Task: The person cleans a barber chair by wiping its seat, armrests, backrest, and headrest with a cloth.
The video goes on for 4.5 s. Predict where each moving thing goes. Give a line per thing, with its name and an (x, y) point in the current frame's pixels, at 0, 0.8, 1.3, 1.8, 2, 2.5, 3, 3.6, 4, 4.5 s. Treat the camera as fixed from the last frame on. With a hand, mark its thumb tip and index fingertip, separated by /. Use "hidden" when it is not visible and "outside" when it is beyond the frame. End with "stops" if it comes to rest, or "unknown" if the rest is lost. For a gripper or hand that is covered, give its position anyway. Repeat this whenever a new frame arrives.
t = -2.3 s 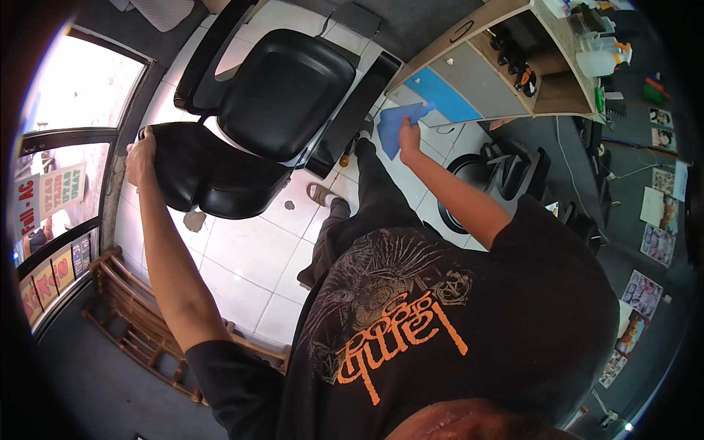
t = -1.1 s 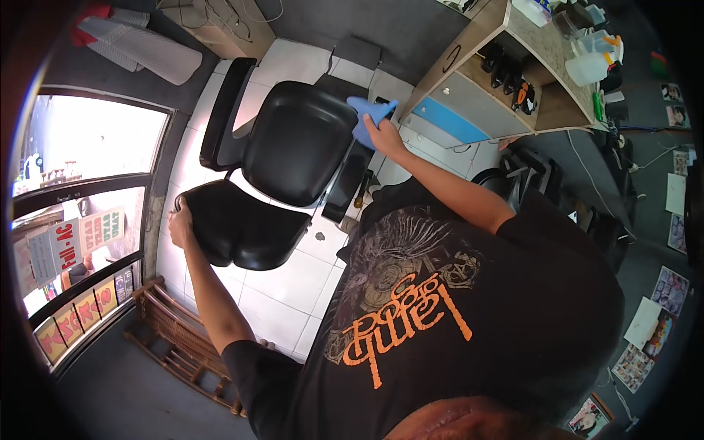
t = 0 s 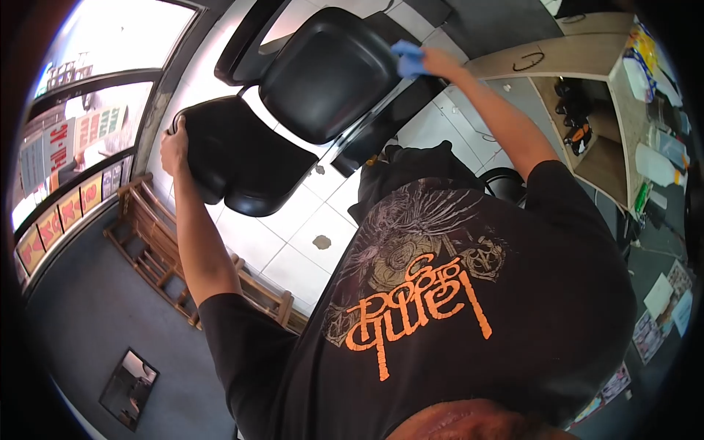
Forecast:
blue cleaning cloth: (409, 59) (363, 109) (335, 135) (400, 71) (391, 76) (346, 125) (349, 114) (413, 60) (370, 133) (468, 53)
right hand: (417, 59)/(416, 57) (390, 104)/(380, 101) (358, 140)/(357, 135) (416, 76)/(410, 75) (398, 89)/(397, 84) (372, 120)/(367, 118) (354, 123)/(363, 118) (426, 68)/(419, 62) (394, 143)/(372, 136) (453, 76)/(456, 68)

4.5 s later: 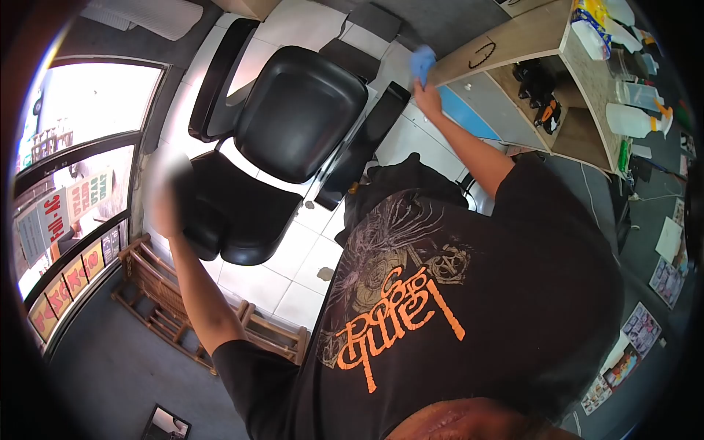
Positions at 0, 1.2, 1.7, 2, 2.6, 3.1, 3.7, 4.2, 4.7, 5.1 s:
blue cleaning cloth: (421, 64) (406, 94) (386, 150) (388, 157) (362, 122) (376, 176) (397, 53) (329, 177) (353, 144) (345, 173)
right hand: (411, 90)/(412, 81) (417, 85)/(404, 84) (387, 128)/(379, 136) (388, 135)/(386, 141) (351, 128)/(358, 120) (357, 158)/(358, 159) (399, 75)/(404, 71) (316, 207)/(312, 197) (353, 151)/(357, 137) (342, 198)/(330, 181)

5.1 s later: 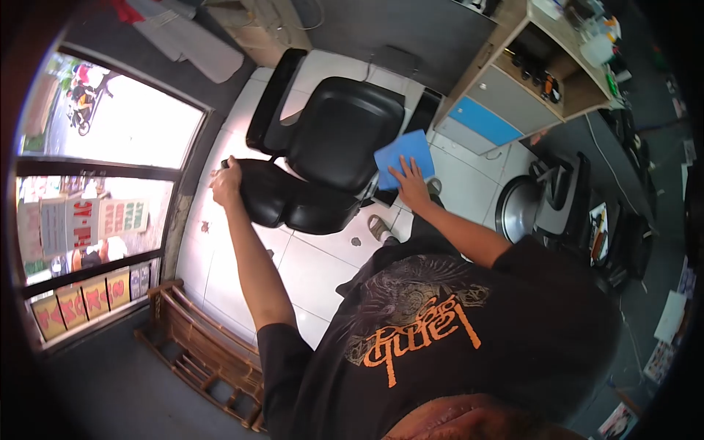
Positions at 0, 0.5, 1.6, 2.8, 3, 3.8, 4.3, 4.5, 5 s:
blue cleaning cloth: (403, 158) (403, 199) (394, 170) (423, 104) (423, 104) (423, 104) (427, 105) (425, 105) (421, 93)
right hand: (402, 185)/(390, 167) (418, 175)/(413, 178) (382, 179)/(410, 160) (427, 90)/(436, 89) (427, 88)/(435, 86) (424, 84)/(428, 89) (424, 85)/(427, 93) (421, 86)/(427, 95) (420, 85)/(425, 87)

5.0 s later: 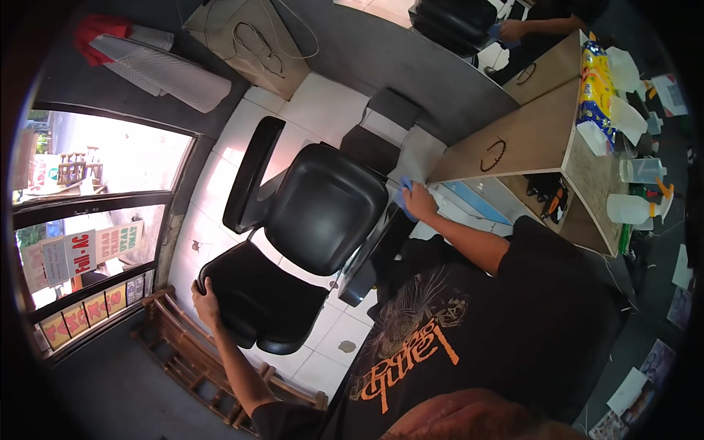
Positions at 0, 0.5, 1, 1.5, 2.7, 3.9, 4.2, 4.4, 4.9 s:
blue cleaning cloth: (404, 197) (403, 197) (413, 203) (409, 204) (415, 202) (417, 220) (400, 221) (380, 247) (401, 216)
right hand: (404, 189)/(411, 185) (403, 181)/(409, 187) (411, 188)/(407, 192) (406, 186)/(412, 187) (411, 182)/(406, 192) (425, 212)/(425, 208) (378, 221)/(389, 215) (358, 251)/(368, 246) (389, 217)/(392, 214)

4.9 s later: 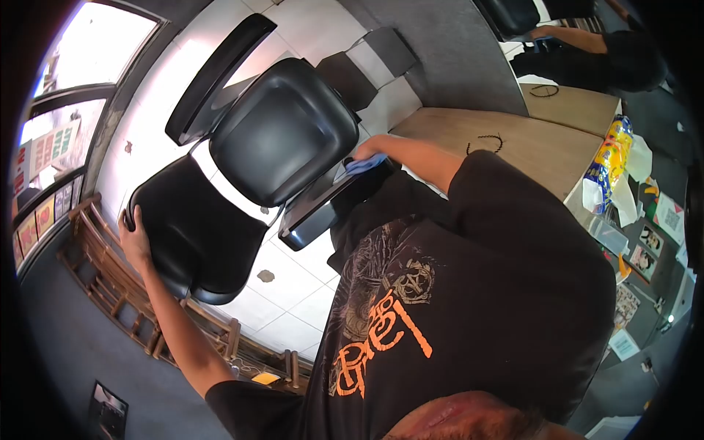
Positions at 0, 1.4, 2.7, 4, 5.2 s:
blue cleaning cloth: (364, 164) (386, 102) (352, 50) (236, 271) (203, 268)
left hand: (136, 205)/(123, 211) (135, 208)/(122, 213) (134, 207)/(121, 213) (146, 218)/(126, 209) (129, 239)/(121, 232)
right hand: (352, 161)/(354, 158) (367, 79)/(366, 95) (352, 26)/(357, 31) (234, 279)/(239, 262) (206, 284)/(215, 263)

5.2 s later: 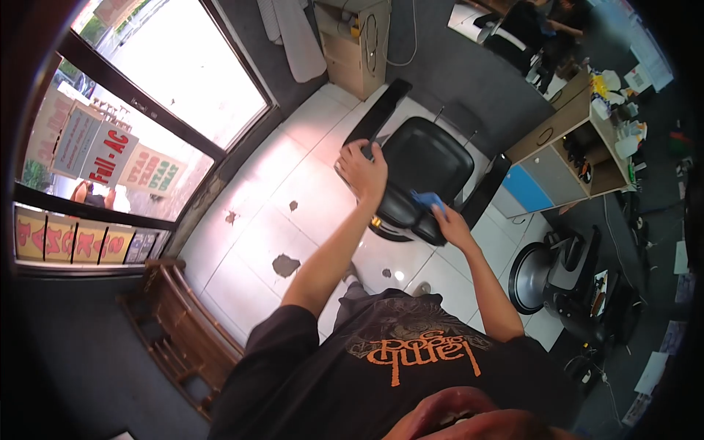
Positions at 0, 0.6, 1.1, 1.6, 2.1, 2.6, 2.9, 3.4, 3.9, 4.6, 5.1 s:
blue cleaning cloth: (427, 200) (392, 178) (381, 168) (398, 145) (388, 147) (402, 91) (402, 99) (374, 124) (389, 110) (407, 91) (361, 137)
left hand: (376, 147)/(364, 144) (378, 148)/(372, 143) (357, 146)/(360, 141) (370, 142)/(383, 127) (381, 153)/(391, 150) (390, 93)/(399, 92) (389, 96)/(407, 98) (361, 120)/(380, 126) (377, 113)/(395, 114) (396, 96)/(412, 93) (351, 132)/(361, 143)
right hand: (435, 206)/(433, 201) (392, 183)/(399, 179) (365, 162)/(374, 168) (415, 148)/(408, 147) (394, 144)/(412, 151) (416, 161)/(425, 167) (422, 169)/(426, 176) (425, 177)/(426, 185) stops

